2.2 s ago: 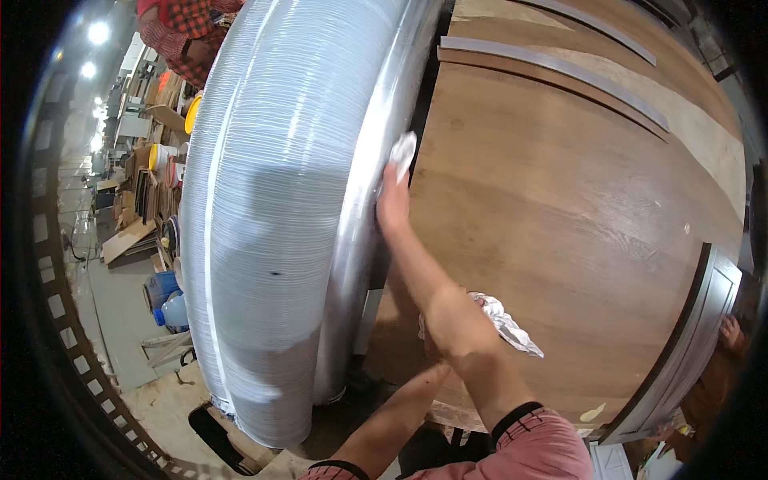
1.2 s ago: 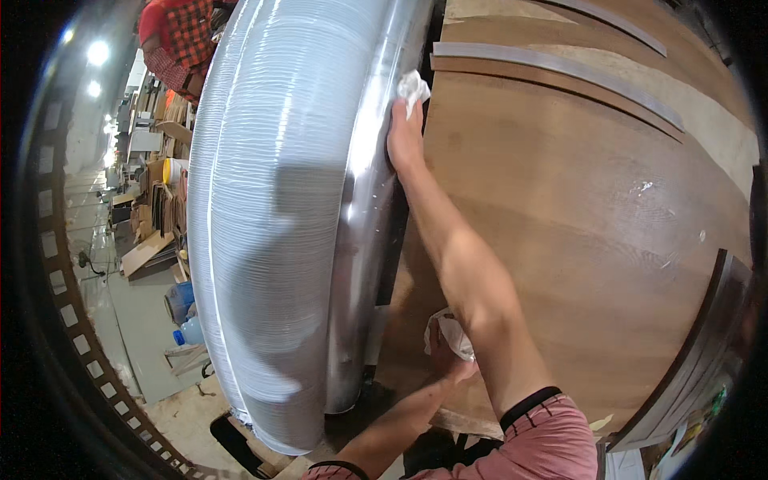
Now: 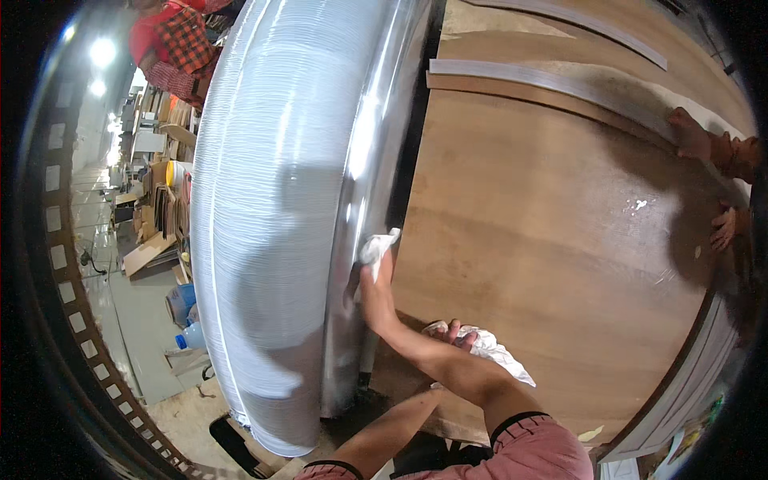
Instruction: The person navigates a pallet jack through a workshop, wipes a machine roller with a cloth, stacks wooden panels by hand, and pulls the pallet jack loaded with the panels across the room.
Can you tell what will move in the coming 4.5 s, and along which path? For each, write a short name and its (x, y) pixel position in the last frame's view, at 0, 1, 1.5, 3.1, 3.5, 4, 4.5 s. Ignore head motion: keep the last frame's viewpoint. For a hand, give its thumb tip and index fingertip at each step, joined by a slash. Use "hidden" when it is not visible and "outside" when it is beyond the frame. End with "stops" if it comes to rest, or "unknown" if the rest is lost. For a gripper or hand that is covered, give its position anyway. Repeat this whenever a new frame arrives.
small white wiping cloth: (378, 250) (368, 265) (376, 259) (370, 275) (389, 185) (409, 113) (393, 155)
large crumpled white rag: (487, 348) (490, 350) (490, 349) hidden (503, 356) (447, 348) (440, 346)
left hand: (476, 360)/(477, 347) (480, 341)/(477, 330) (480, 352)/(475, 332) unknown
right hand: (368, 259)/(383, 233) (349, 286)/(352, 260) (355, 276)/(364, 246) (360, 287)/(356, 260) (373, 206)/(385, 177) (380, 143)/(387, 118) (377, 182)/(378, 155)

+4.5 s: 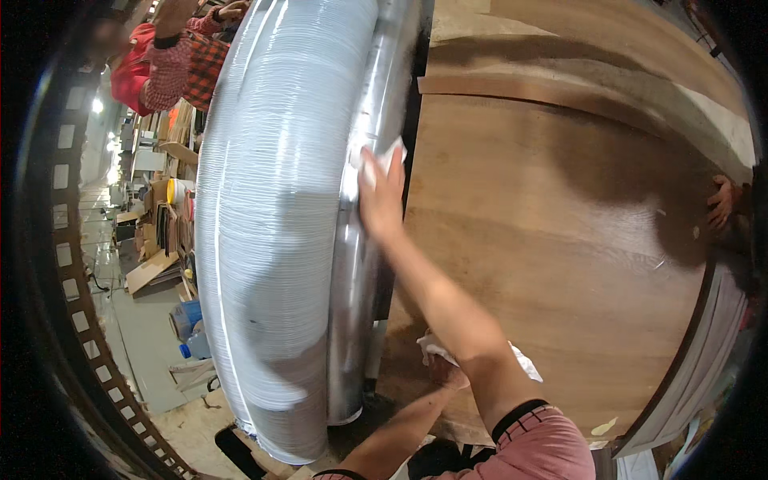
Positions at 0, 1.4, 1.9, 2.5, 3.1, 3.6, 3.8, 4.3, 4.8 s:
large crumpled white rag: (442, 349) (491, 429) outside outside outside (523, 463) (494, 432) (490, 420) (490, 420)
left hand: (487, 360)/(483, 333) (474, 443)/(499, 434) outside outside outside outside/(524, 474) (487, 461)/(486, 442) (518, 442)/(512, 441) (616, 456)/(623, 444)
right hand: (368, 188)/(368, 162) (477, 468)/(491, 448) outside outside outside outside outside outside outside

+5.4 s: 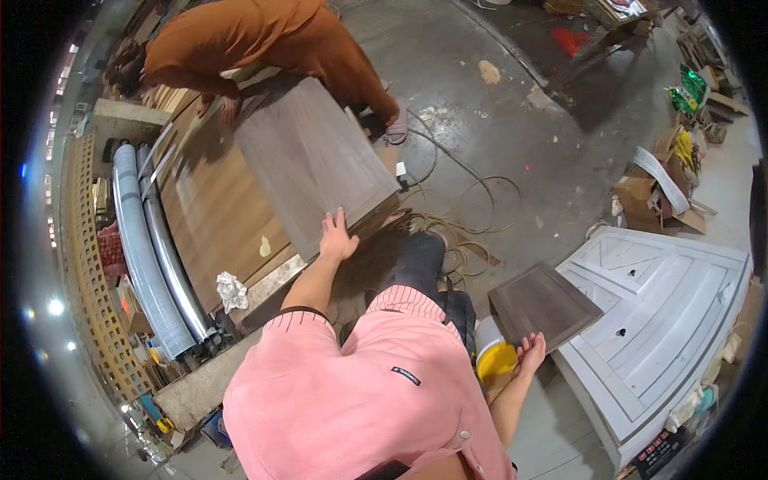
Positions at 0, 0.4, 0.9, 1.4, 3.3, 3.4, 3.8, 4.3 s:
left hand: (356, 237)/(338, 208) (353, 232)/(336, 210) (404, 133)/(399, 141) (439, 71)/(437, 82) outside outside outside outside
right hand: (537, 334)/(537, 330) (543, 259)/(541, 254) (570, 152)/(566, 151) (543, 46)/(541, 48) outside outside outside outside

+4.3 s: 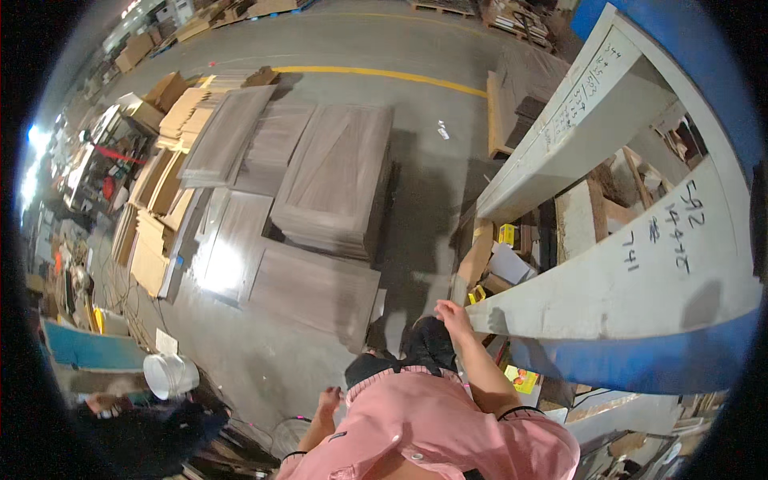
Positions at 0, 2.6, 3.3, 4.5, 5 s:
orange pallet jack: hidden (530, 71) (530, 71) (534, 68) (535, 55)
left hand: (339, 389)/(339, 389) (408, 15)/(408, 16) (440, 22)/(439, 24) (497, 7)/(496, 7) (533, 17)/(534, 18)
right hand: (440, 306)/(437, 302) (462, 69)/(463, 73) (493, 14)/(493, 15) (518, 17)/(520, 22) (527, 5)/(523, 8)

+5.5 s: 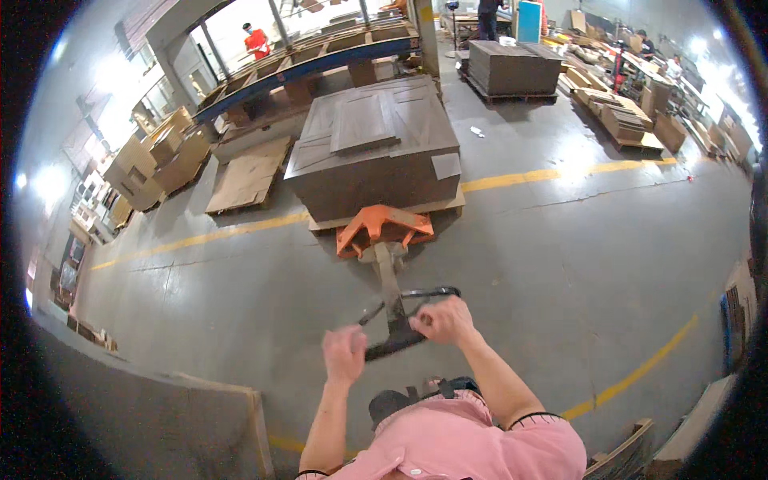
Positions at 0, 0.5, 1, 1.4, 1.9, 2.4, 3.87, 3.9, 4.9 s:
orange pallet jack: (383, 238) (369, 236) (364, 233) (380, 230) (394, 218) (401, 197) (392, 173) stops
left hand: (363, 338)/(358, 329) (375, 371)/(377, 372) (344, 325)/(348, 328) (361, 284)/(361, 280) (404, 252)/(395, 248) (466, 179)/(460, 182) (457, 112)/(457, 118) (457, 112)/(457, 118) (435, 106)/(435, 112)
right hand: (414, 319)/(427, 320) (417, 347)/(426, 352) (396, 290)/(399, 297) (367, 317)/(368, 302) (411, 263)/(406, 266) (588, 314)/(592, 316) (511, 114)/(511, 118) (510, 111)/(509, 116) (502, 107)/(502, 111)

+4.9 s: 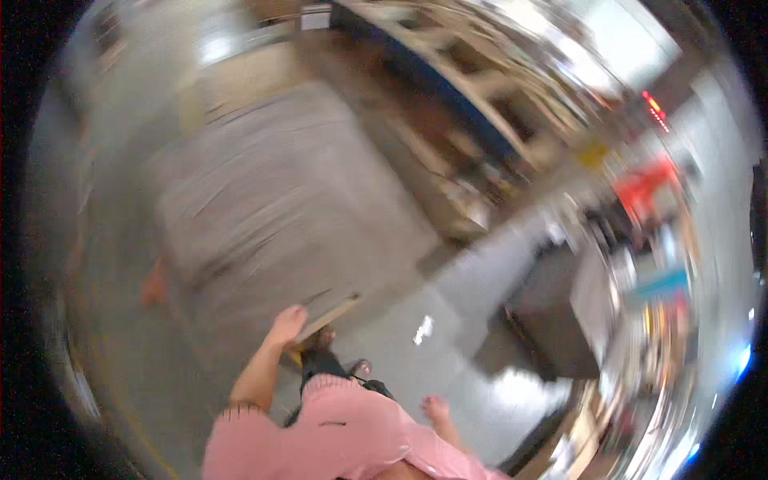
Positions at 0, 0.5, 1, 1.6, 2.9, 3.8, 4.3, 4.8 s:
gray-brown wooden door panel: (591, 291) (591, 291) (591, 291) (591, 291) (591, 291) (606, 297) (638, 292) (587, 259)
left hand: (306, 312)/(302, 313) (345, 325)/(344, 327) (573, 309)/(571, 303) (676, 431)/(670, 427) (511, 271)/(506, 268) (553, 266)/(549, 266) (579, 267)/(578, 258) (575, 278)/(567, 269)
right hand: (427, 395)/(425, 392) (411, 419)/(409, 419) (431, 417)/(427, 415) (427, 426)/(423, 423) (556, 322)/(552, 325) (578, 324)/(572, 324) (635, 332)/(634, 332) (637, 261)/(640, 255)

